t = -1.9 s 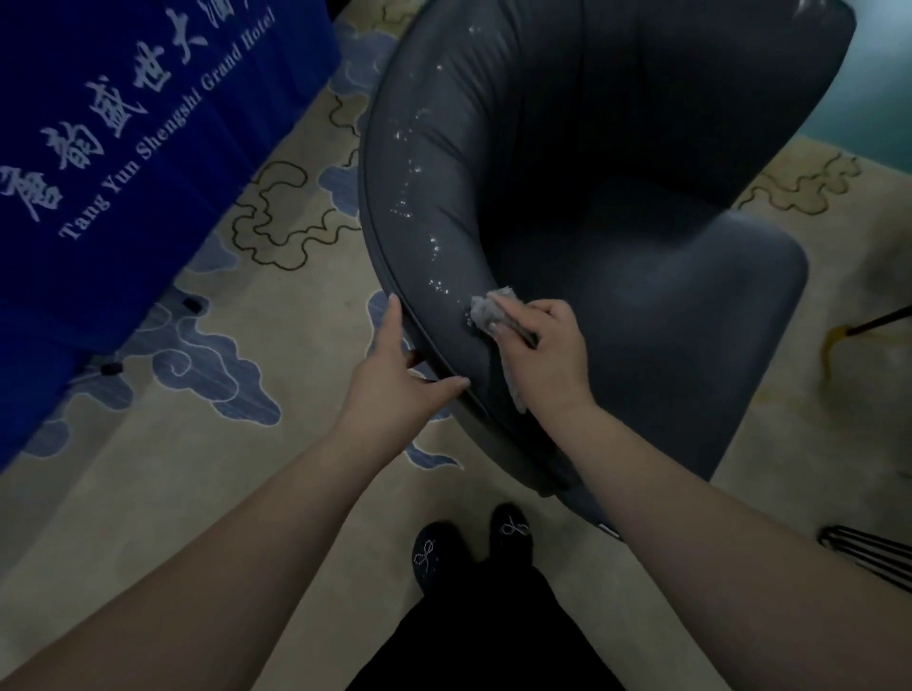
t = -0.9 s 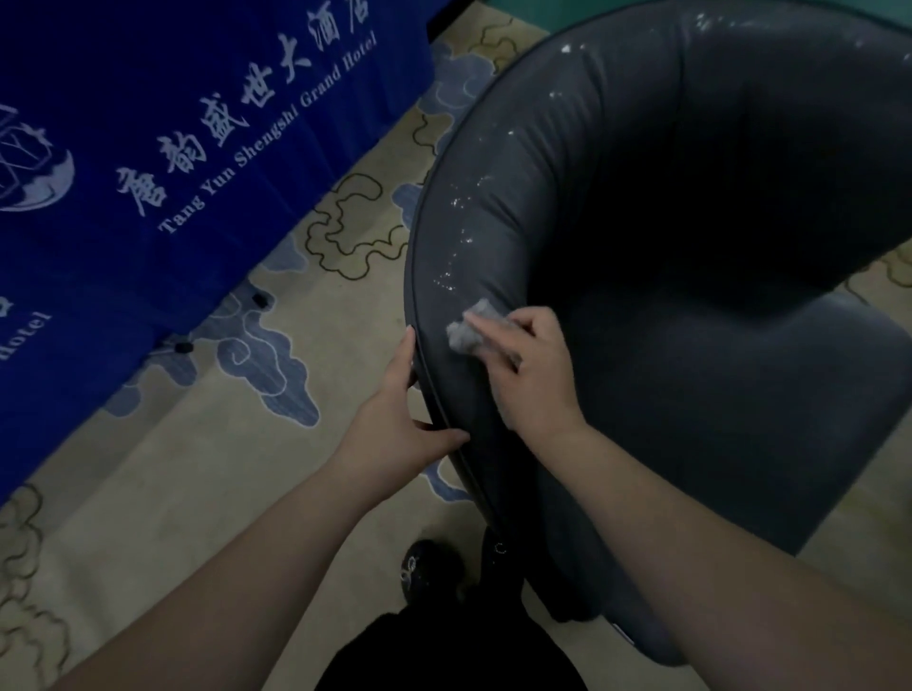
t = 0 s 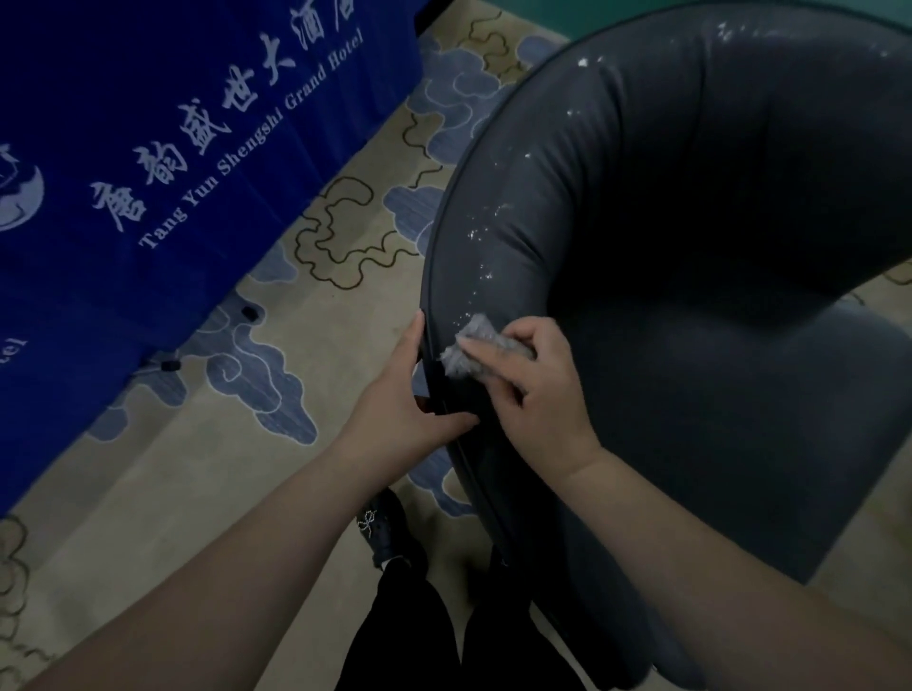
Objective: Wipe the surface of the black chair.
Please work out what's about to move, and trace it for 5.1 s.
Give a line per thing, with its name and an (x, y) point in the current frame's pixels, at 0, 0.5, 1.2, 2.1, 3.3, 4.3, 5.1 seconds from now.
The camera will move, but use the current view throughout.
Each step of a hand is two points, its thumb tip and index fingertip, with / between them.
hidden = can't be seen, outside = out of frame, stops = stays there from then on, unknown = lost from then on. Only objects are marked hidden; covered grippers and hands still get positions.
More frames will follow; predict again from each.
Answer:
small grey cleaning cloth: (475, 349) (467, 287) (508, 244) (495, 200) (502, 148) (560, 99) (607, 60)
left hand: (475, 420)/(424, 305) (461, 388)/(428, 264) (446, 322)/(440, 203) (449, 299)/(445, 185) (486, 214)/(486, 111) (507, 152)/(538, 54) (534, 115)/(575, 31)
right hand: (492, 363)/(472, 327) (484, 304)/(466, 267) (501, 255)/(514, 221) (497, 216)/(497, 176) (507, 165)/(507, 126) (554, 116)/(568, 79) (599, 76)/(627, 43)

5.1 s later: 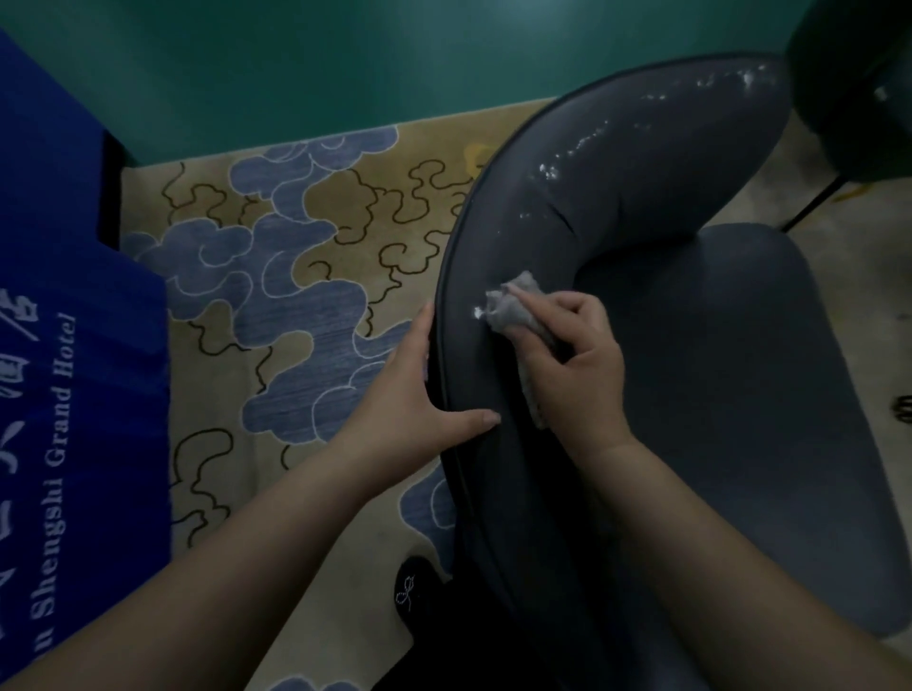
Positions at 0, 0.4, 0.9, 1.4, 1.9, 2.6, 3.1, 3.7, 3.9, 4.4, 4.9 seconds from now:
small grey cleaning cloth: (513, 305) (474, 297) (521, 261) (533, 228) (503, 219) (520, 178) (542, 142) (501, 161) (503, 153) (481, 186) (540, 169)
left hand: (500, 419)/(443, 291) (495, 402)/(432, 272) (497, 380)/(440, 254) (496, 335)/(457, 220) (502, 278)/(474, 170) (500, 243)/(500, 149) (502, 233)/(500, 141) (476, 238)/(491, 179) (469, 231)/(488, 185) (461, 239)/(482, 199) (484, 222)/(501, 132)
right hand: (516, 322)/(523, 279) (484, 312)/(474, 276) (521, 277)/(518, 239) (529, 245)/(534, 210) (502, 240)/(501, 200) (515, 199)/(519, 158) (541, 163)/(538, 125) (505, 180)/(491, 160) (509, 163)/(498, 148) (485, 199)/(470, 187) (538, 189)/(537, 152)

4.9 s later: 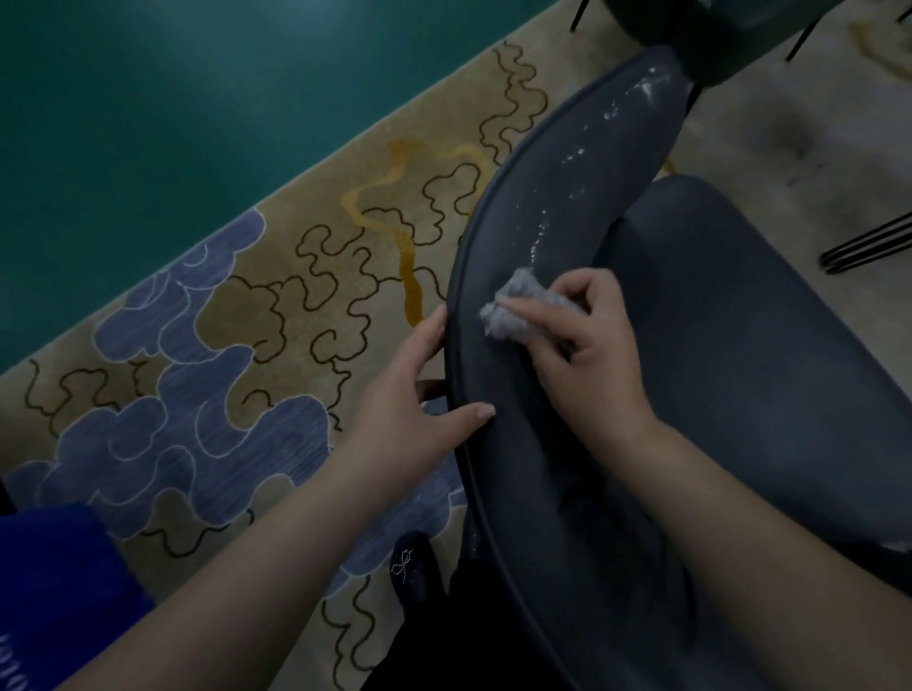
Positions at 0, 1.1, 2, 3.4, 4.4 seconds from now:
small grey cleaning cloth: (516, 308) (526, 230) (604, 122) (642, 72) (688, 56)
left hand: (491, 408)/(459, 296) (524, 315)/(488, 202) (547, 228)/(538, 117) (617, 143)/(610, 54) (619, 142)/(607, 58)
right hand: (522, 326)/(506, 294) (524, 251)/(518, 212) (592, 138)/(605, 101) (632, 91)/(642, 49) (688, 52)/(697, 36)

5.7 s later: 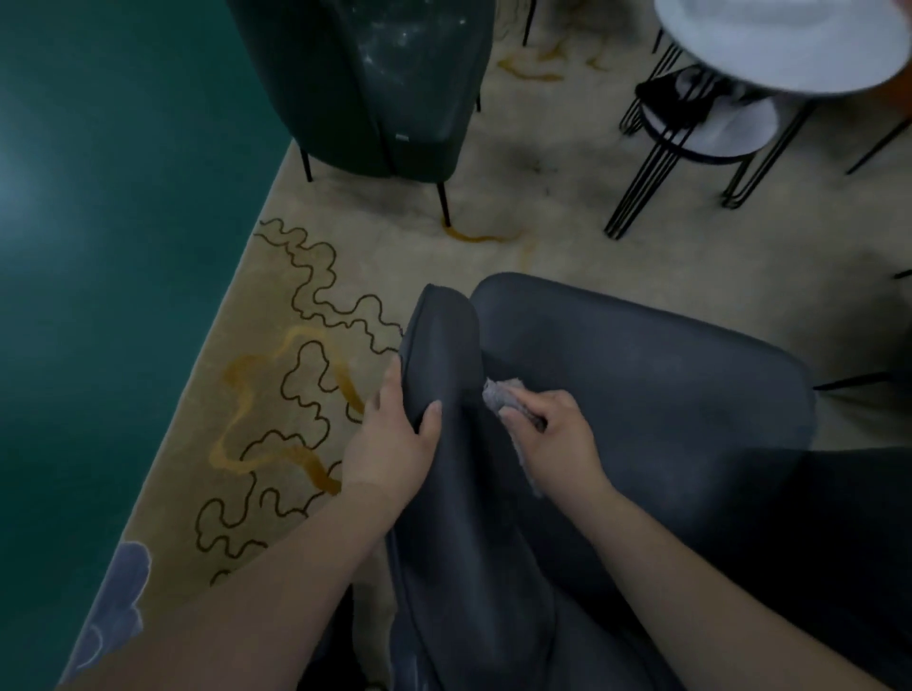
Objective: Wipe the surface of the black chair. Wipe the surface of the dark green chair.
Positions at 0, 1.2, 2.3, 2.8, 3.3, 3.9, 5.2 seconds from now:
small grey cleaning cloth: (506, 400) (321, 96) outside outside outside outside (341, 52)
left hand: (437, 400)/(392, 351) (165, 143)/(173, 111) outside outside outside outside (349, 62)/(327, 69)
right hand: (505, 409)/(503, 389) (312, 92)/(329, 81) outside outside outside outside (350, 53)/(335, 48)

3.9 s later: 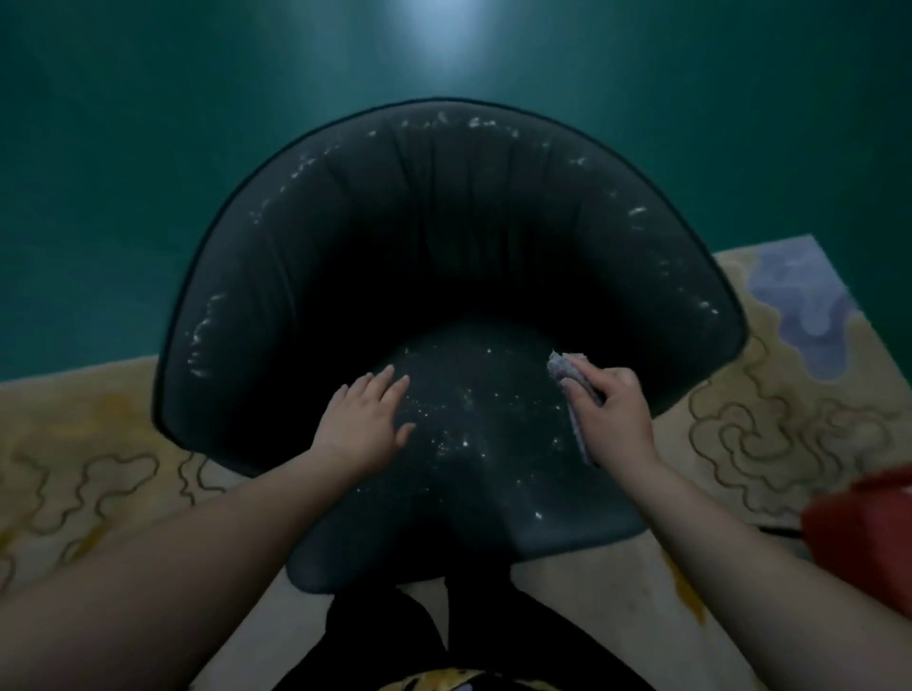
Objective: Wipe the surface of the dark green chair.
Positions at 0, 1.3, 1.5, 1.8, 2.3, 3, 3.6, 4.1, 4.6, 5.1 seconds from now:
small grey cleaning cloth: (569, 376) (378, 382) (376, 356) (385, 363) (403, 347) (441, 332) (451, 364) (490, 346) (504, 327) (501, 366)
left hand: (414, 415)/(403, 366) (355, 406)/(334, 386) (354, 412)/(333, 387) (355, 416)/(334, 391) (371, 397)/(348, 376) (394, 372)/(377, 349) (426, 369)/(413, 340) (433, 368)/(421, 341) (434, 368)/(421, 341) (449, 373)/(443, 343)
right hand: (566, 377)/(567, 354) (387, 391)/(374, 375) (382, 365)/(376, 350) (394, 371)/(381, 357) (409, 356)/(399, 345) (442, 340)/(435, 327) (459, 378)/(446, 359) (492, 358)/(482, 342) (508, 339)/(502, 318) (503, 378)/(495, 360)

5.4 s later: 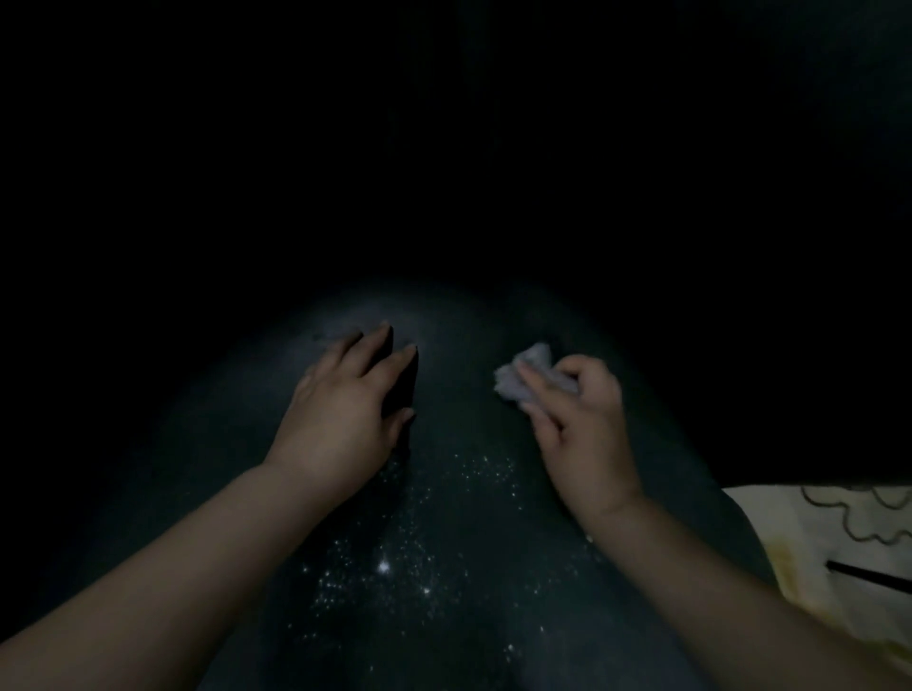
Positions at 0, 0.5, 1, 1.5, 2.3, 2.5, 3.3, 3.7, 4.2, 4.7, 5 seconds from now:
small grey cleaning cloth: (527, 376) (516, 468) (558, 482) (503, 417) (397, 412) (361, 492) (250, 539) (235, 536) (233, 512) (191, 501) (199, 558)
left hand: (411, 406)/(409, 336) (440, 401)/(441, 332) (408, 416)/(411, 348) (329, 428)/(334, 364) (230, 479)/(238, 407) (209, 484)/(218, 412) (120, 566)/(123, 480) (99, 607)/(96, 517) (87, 626)/(82, 537) (84, 652)/(79, 560) (84, 675)/(68, 585)
right hand: (531, 408)/(517, 358) (527, 500)/(508, 448) (554, 507)/(546, 459) (495, 438)/(495, 402) (401, 439)/(391, 393) (383, 523)/(346, 477) (269, 563)/(229, 525) (262, 561)/(212, 527) (251, 530)/(210, 499) (209, 525)/(170, 489) (227, 574)/(172, 552)

